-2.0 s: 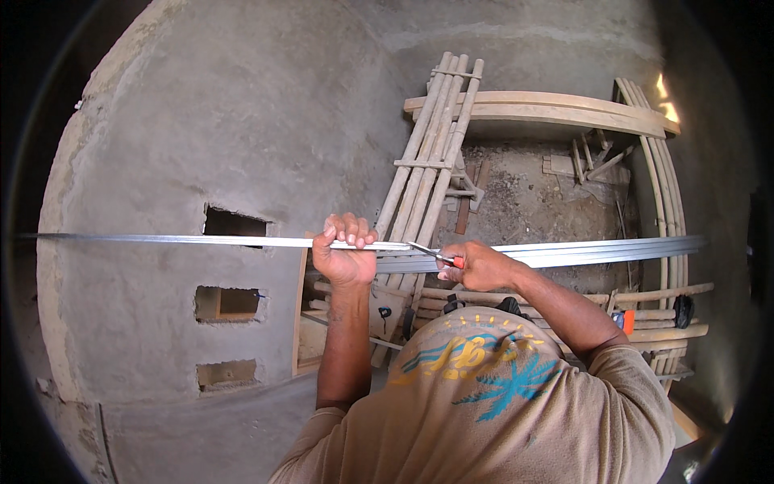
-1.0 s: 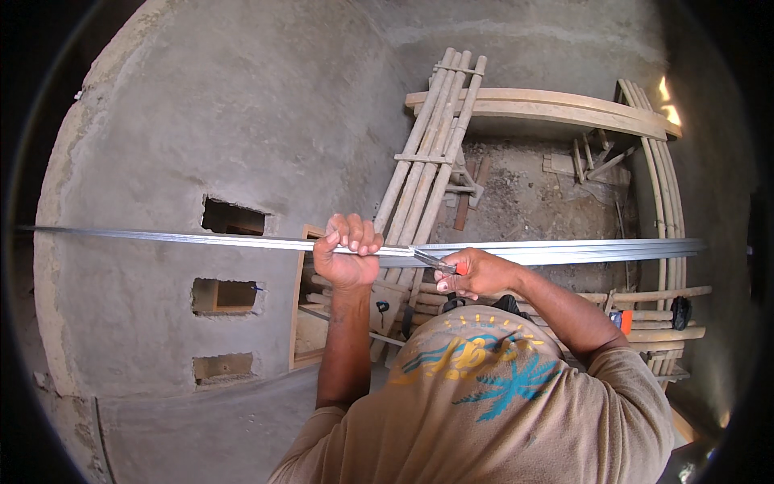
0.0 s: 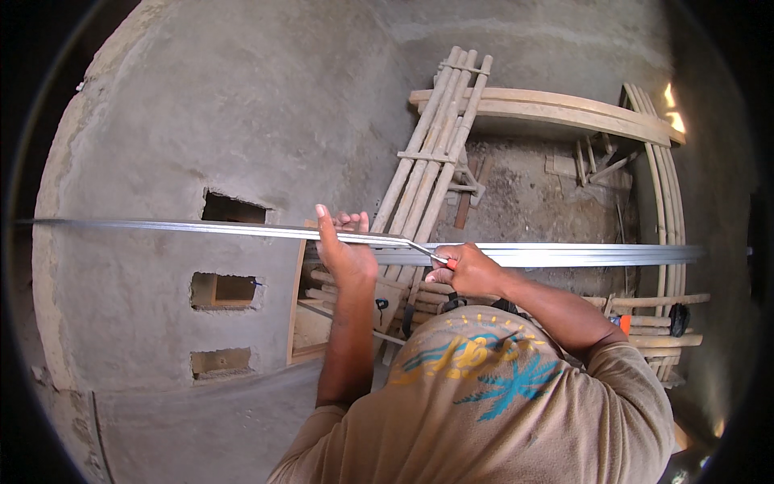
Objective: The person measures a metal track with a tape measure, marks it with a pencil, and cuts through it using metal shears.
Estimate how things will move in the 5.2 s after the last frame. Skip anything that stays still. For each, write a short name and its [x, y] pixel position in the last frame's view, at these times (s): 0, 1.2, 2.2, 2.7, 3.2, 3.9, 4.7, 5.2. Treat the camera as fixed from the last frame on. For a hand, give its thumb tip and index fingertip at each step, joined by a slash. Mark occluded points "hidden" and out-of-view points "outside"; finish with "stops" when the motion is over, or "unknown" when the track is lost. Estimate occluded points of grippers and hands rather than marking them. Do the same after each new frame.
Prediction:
long silver metal track: [230, 229] [220, 245] [224, 241] [232, 234] [233, 234] [238, 234] [240, 245] [243, 247]
red-handled metal shears: [440, 259] [445, 256] [449, 264] [457, 255] [456, 257] [456, 260] [468, 265] [469, 260]
left hand: [318, 213]/[337, 223] [303, 235]/[337, 247] [325, 223]/[352, 241] [329, 213]/[359, 233] [329, 215]/[363, 237] [329, 214]/[363, 235] [334, 232]/[365, 253] [333, 240]/[368, 258]
right hand: [432, 279]/[440, 271] [452, 274]/[446, 264] [466, 271]/[456, 260] [457, 278]/[462, 268] [454, 275]/[458, 270] [451, 279]/[460, 273] [472, 293]/[468, 276] [473, 285]/[471, 271]

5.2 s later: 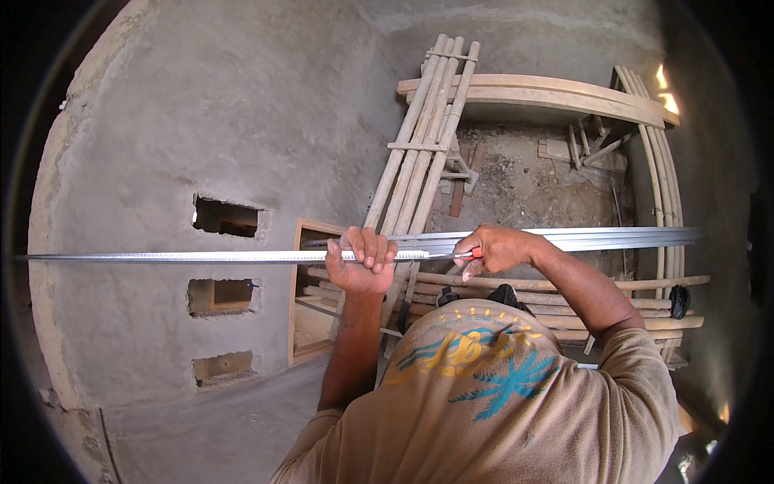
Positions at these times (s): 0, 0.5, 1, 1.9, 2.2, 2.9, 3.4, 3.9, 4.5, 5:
long silver metal track: [230, 257] [229, 257] [226, 253] [233, 252] [235, 228] [239, 226] [236, 235] [249, 253] [255, 254] [262, 252]
red-handled metal shears: [463, 254] [463, 250] [476, 234] [458, 232] [477, 219] [461, 230] [482, 213] [485, 238] [485, 244] [489, 236]
left hand: [321, 243]/[358, 259] [324, 244]/[359, 258] [325, 238]/[357, 254] [321, 242]/[361, 253] [360, 216]/[367, 199] [371, 208]/[366, 208] [361, 222]/[367, 212] [334, 216]/[365, 237] [330, 212]/[368, 240] [333, 196]/[376, 239]
right hand: [469, 280]/[466, 265] [468, 273]/[468, 259] [476, 257]/[470, 240] [455, 265]/[457, 258] [475, 235]/[473, 207] [474, 238]/[470, 224] [467, 233]/[468, 220] [475, 264]/[476, 255] [473, 263]/[472, 253] [435, 254]/[435, 244]

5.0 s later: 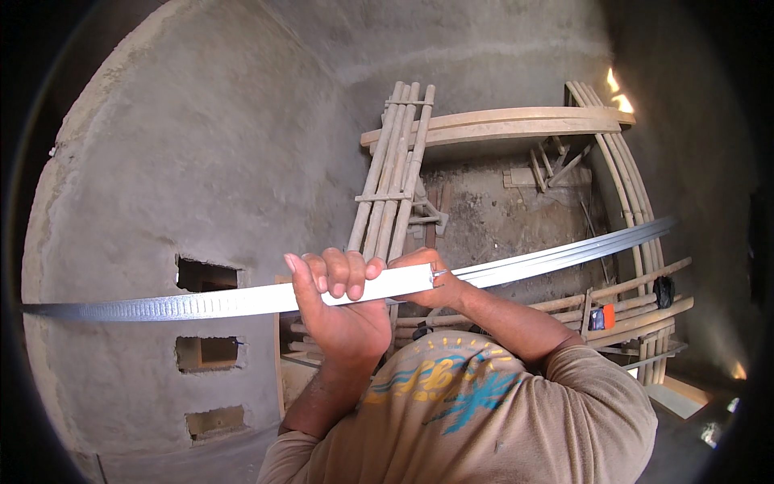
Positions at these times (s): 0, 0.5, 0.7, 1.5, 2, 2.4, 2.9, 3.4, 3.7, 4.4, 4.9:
long silver metal track: [236, 302] [238, 278] [239, 252] [235, 246] [241, 245] [246, 253] [249, 271] [251, 257] stops
red-handled metal shears: [435, 275] [426, 263] [450, 260] [468, 251] [460, 252] [460, 244] [454, 247] [463, 232] [442, 233] [444, 236] [462, 233]
left hand: [286, 256]/[321, 288] [283, 243]/[314, 262] [321, 228]/[321, 222] [331, 213]/[340, 211] [328, 205]/[348, 207] [327, 209]/[351, 216] [333, 224]/[357, 233] [316, 213]/[353, 219] stops
right hand: [389, 297]/[388, 289] [389, 288]/[389, 277] [428, 278]/[429, 269] [447, 266]/[448, 255] [440, 260]/[445, 262] [434, 248]/[436, 246] [427, 248]/[426, 236] [434, 238]/[445, 213] [421, 237]/[432, 204] [414, 239]/[422, 221] [432, 243]/[431, 239]

